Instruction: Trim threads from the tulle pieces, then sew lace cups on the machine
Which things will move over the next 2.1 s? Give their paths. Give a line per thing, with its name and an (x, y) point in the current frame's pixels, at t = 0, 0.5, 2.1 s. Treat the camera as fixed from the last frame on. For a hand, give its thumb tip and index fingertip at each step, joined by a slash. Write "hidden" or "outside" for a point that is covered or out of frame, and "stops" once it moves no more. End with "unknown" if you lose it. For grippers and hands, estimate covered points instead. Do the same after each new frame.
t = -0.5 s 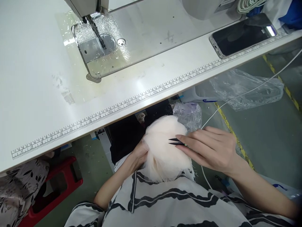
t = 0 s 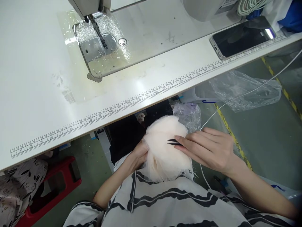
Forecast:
black and green thread snips: (177, 142) (176, 144) (185, 135)
left hand: (163, 133)/(164, 132) (163, 134)/(163, 130) (163, 141)/(163, 133)
right hand: (178, 141)/(178, 140) (178, 142)/(178, 144) (181, 133)/(175, 134)

